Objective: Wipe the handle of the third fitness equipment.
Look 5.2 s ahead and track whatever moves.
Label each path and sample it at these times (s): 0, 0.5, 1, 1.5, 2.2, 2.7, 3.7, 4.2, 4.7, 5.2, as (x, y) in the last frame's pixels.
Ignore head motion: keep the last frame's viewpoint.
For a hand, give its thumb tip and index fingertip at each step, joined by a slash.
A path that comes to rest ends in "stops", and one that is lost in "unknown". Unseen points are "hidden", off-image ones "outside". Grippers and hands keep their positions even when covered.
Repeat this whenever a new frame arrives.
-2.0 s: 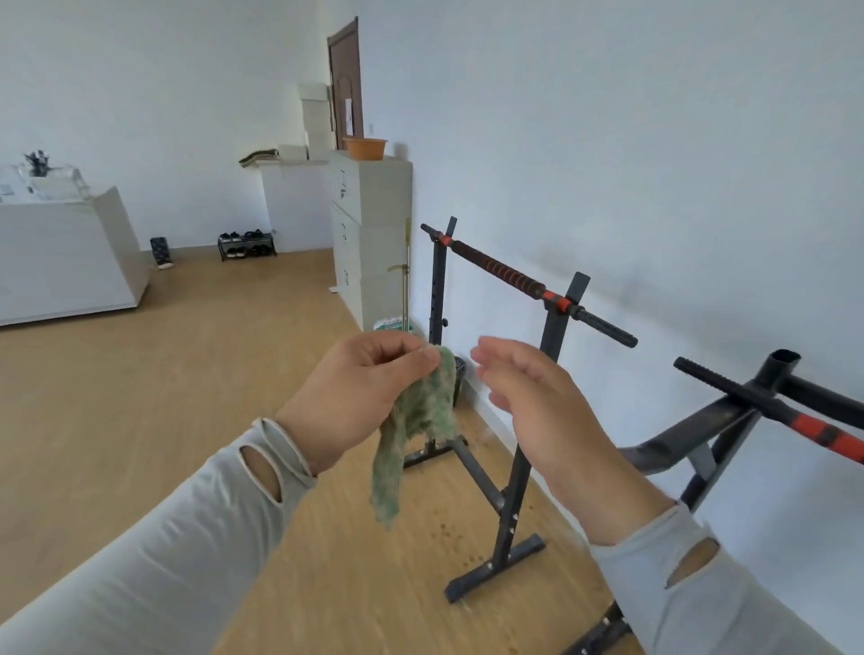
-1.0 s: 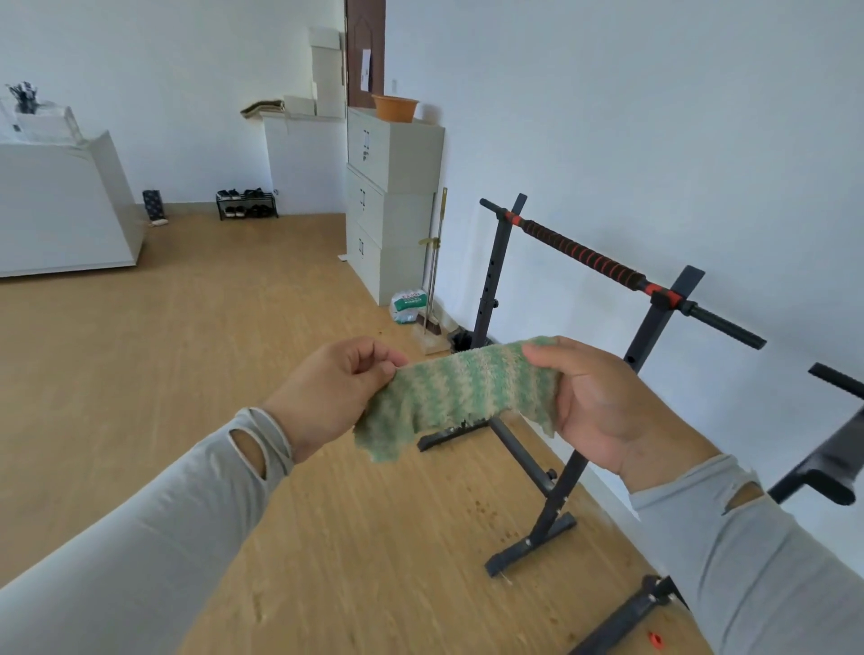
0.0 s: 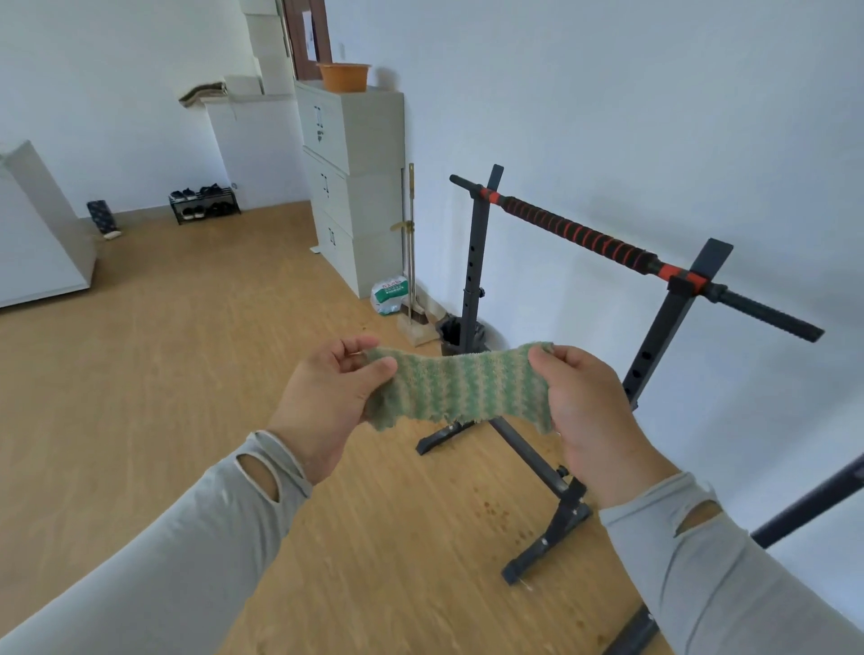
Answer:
green striped cloth: (462, 386) (387, 343) (373, 299) (479, 298) (615, 320) (760, 263) (786, 320) (759, 303) (732, 283) (722, 284)
left hand: (388, 356)/(382, 346) (365, 348)/(375, 282) (351, 284)/(358, 289) (487, 279)/(485, 279) (648, 299)/(657, 295) (690, 266)/(697, 267) (694, 270)/(700, 277) (698, 259)/(701, 277) (697, 262)/(700, 275) (693, 267)/(697, 277)
right hand: (531, 345)/(520, 360) (391, 320)/(383, 328) (402, 308)/(390, 303) (499, 283)/(496, 286) (628, 319)/(626, 327) (759, 272)/(758, 261) (791, 299)/(803, 326) (769, 296)/(766, 313) (745, 276)/(745, 298) (737, 275)/(739, 295)

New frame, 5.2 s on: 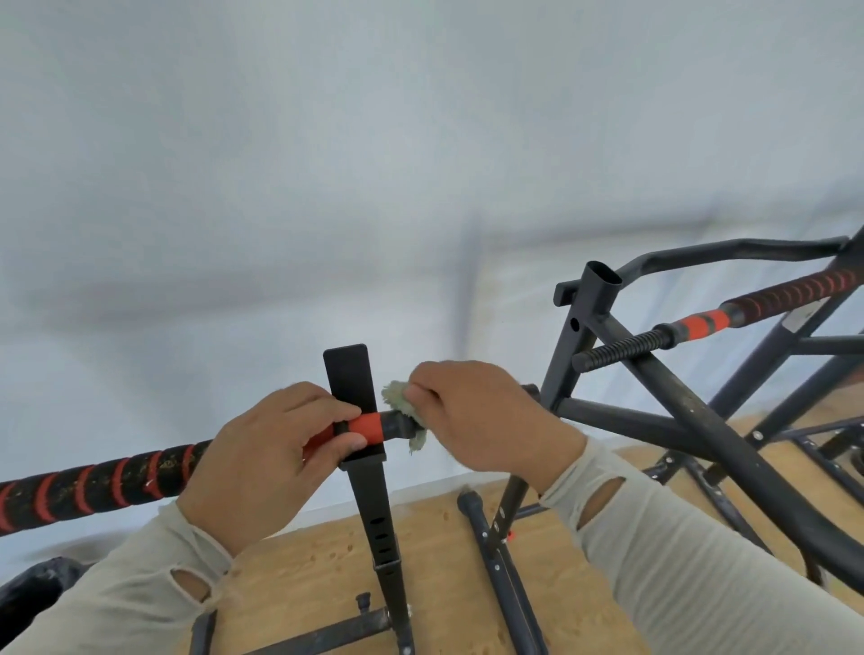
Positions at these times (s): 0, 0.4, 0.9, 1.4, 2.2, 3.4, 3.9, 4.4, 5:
green striped cloth: (404, 409) (489, 386) (444, 400) (406, 411) (446, 396) (415, 406) (376, 380) (216, 436) (106, 448)
black and red barbell bar: (88, 489) (80, 493) (69, 492) (77, 492) (63, 490) (63, 490) outside outside outside
left hand: (359, 434)/(360, 417) (355, 445)/(361, 421) (338, 456)/(352, 419) (334, 462)/(340, 420) (327, 433)/(335, 421) (335, 437)/(332, 426) (336, 439)/(332, 411) outside outside
right hand: (410, 384)/(434, 407) (492, 368)/(520, 393) (464, 387)/(485, 414) (424, 412)/(425, 414) (480, 404)/(474, 402) (449, 419)/(440, 414) (388, 374)/(368, 378) (225, 449)/(242, 405) (124, 446)/(116, 451)

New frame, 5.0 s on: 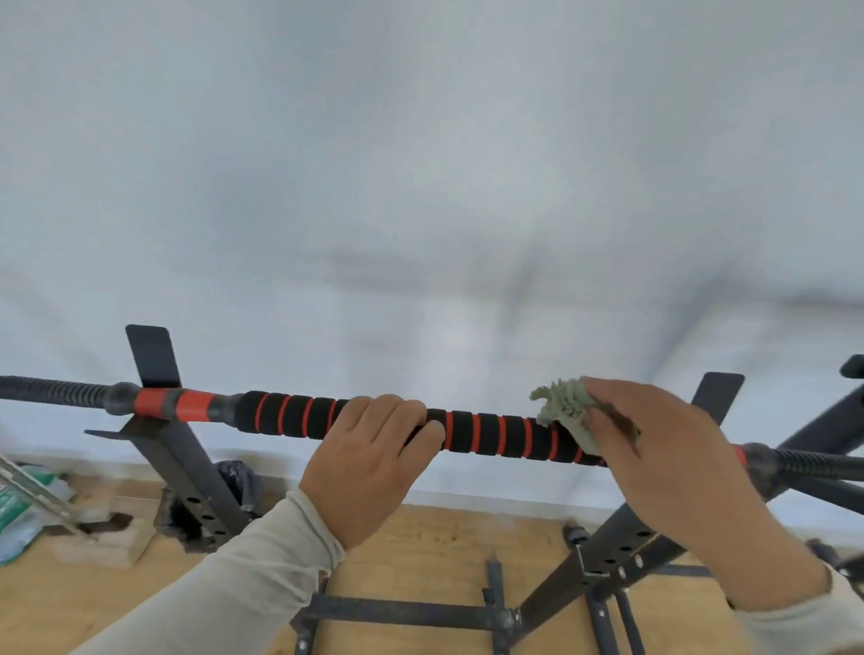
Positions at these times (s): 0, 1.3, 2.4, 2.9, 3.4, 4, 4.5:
green striped cloth: (570, 409) (553, 428) (611, 447) (608, 415) (575, 418) (466, 421) (531, 417)
black and red barbell bar: (439, 429) (426, 436) (431, 437) (429, 433) (429, 433) (413, 435) (396, 432)
left hand: (400, 432)/(420, 429) (474, 480)/(456, 422) (469, 464)/(442, 442) (457, 475)/(436, 448) (480, 450)/(454, 428) (297, 453)/(286, 420) (292, 448)/(285, 418)
right hand: (590, 413)/(580, 415) (569, 449)/(574, 419) (627, 467)/(615, 469) (630, 425)/(620, 438) (626, 453)/(598, 447) (477, 430)/(482, 422) (574, 460)/(553, 452)

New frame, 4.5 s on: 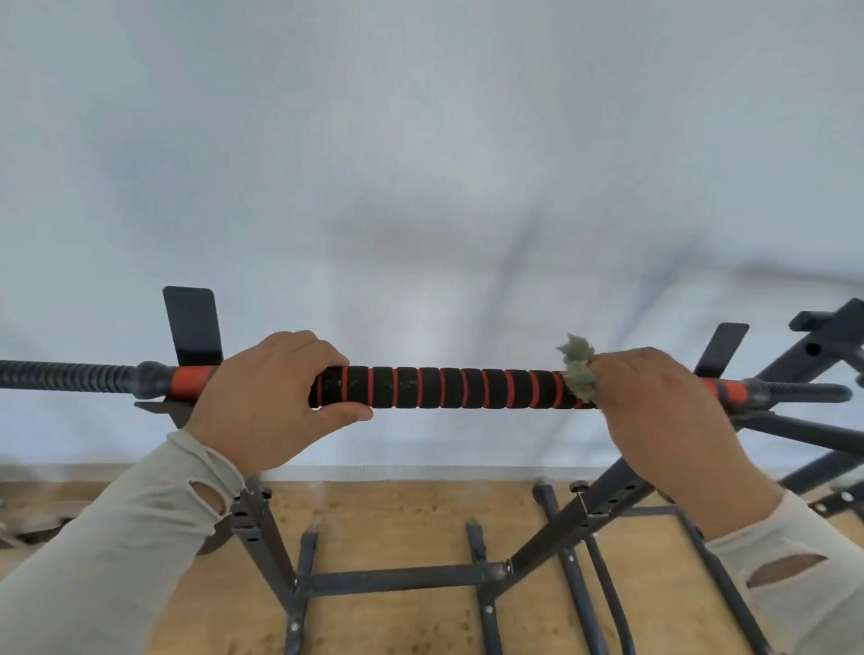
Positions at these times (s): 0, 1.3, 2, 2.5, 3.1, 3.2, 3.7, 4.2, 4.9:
green striped cloth: (578, 369) (479, 356) (607, 362) (463, 365) (442, 363) (450, 367) (313, 362) (379, 360) (382, 365)
black and red barbell bar: (466, 388) (499, 391) (465, 388) (486, 389) (467, 390) (455, 389) (479, 388) (470, 386) (478, 391)
left hand: (371, 408)/(344, 382) (377, 419)/(351, 391) (372, 409)/(337, 384) (369, 412)/(341, 387) (364, 410)/(341, 373) (333, 417)/(326, 357) (270, 397)/(264, 388) (273, 401)/(269, 383) (268, 412)/(262, 385)
right hand: (621, 404)/(604, 398) (490, 373)/(496, 364) (642, 384)/(632, 374) (502, 389)/(471, 372) (444, 359)/(448, 385) (456, 359)/(460, 381) (324, 364)/(323, 382) (406, 370)/(401, 376) (402, 358)/(407, 377)

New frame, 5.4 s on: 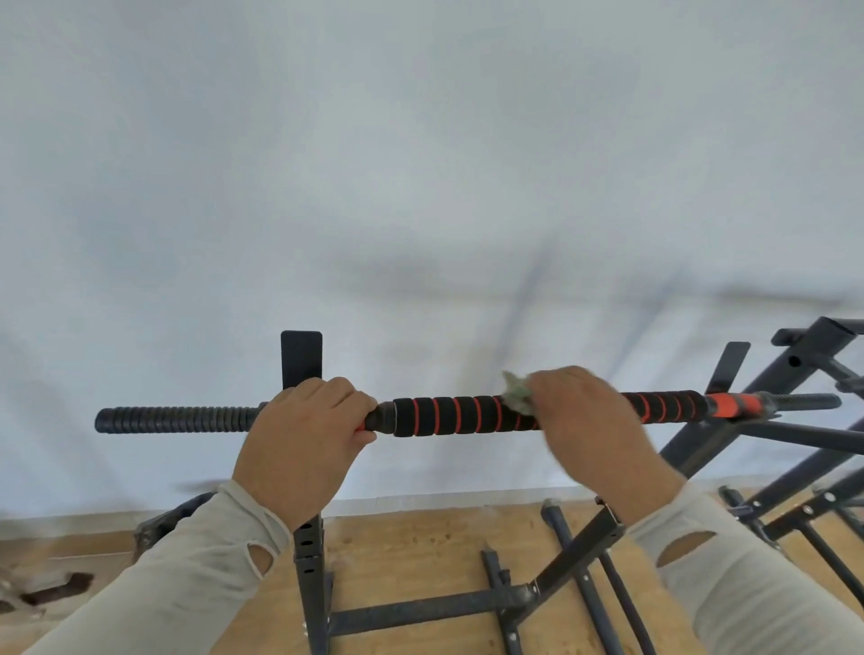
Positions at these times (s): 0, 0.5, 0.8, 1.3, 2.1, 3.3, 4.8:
green striped cloth: (517, 393) (422, 397) (432, 399) (587, 384) (649, 381) (679, 384) (629, 383)
black and red barbell bar: (556, 411) (553, 407) (535, 406) (534, 407) (532, 405) (548, 409) (544, 406)
left hand: (366, 436)/(360, 415) (361, 431)/(360, 406) (402, 449)/(396, 403) (425, 415)/(414, 383) (417, 421)/(416, 386) (431, 427)/(427, 417) (422, 408)/(412, 404)
right hand: (552, 407)/(535, 400) (429, 409)/(420, 402) (450, 422)/(439, 405) (607, 396)/(604, 402) (686, 405)/(668, 401) (717, 410)/(700, 404) (627, 396)/(623, 410)

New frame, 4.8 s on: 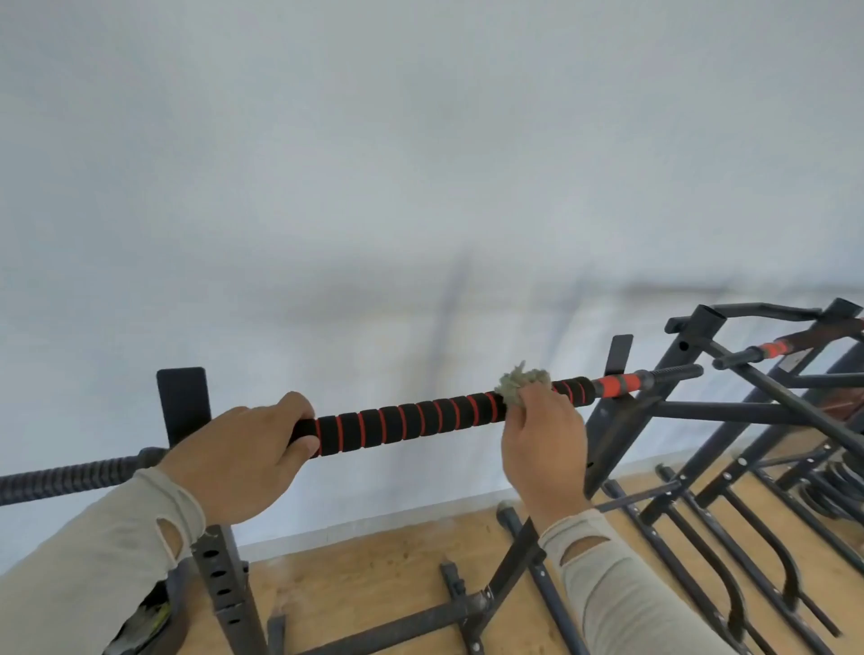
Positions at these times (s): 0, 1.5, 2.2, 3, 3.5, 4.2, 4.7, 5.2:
green striped cloth: (520, 384) (353, 412) (513, 389) (602, 376) (348, 411) (319, 447) (194, 448) (105, 404)
black and red barbell bar: (439, 416) (449, 411) (441, 413) (446, 410) (463, 407) (475, 410) (475, 410) (456, 410)
left hand: (316, 433)/(307, 430) (309, 451)/(310, 423) (317, 424)/(313, 426) (317, 431)/(327, 398) (319, 435)/(319, 412) (184, 542)/(187, 506) outside outside
right hand: (520, 396)/(517, 410) (384, 434)/(371, 435) (509, 409)/(508, 423) (612, 390)/(612, 407) (356, 436)/(351, 436) (342, 427)/(315, 437) (230, 421)/(199, 449) (135, 372)/(110, 390)

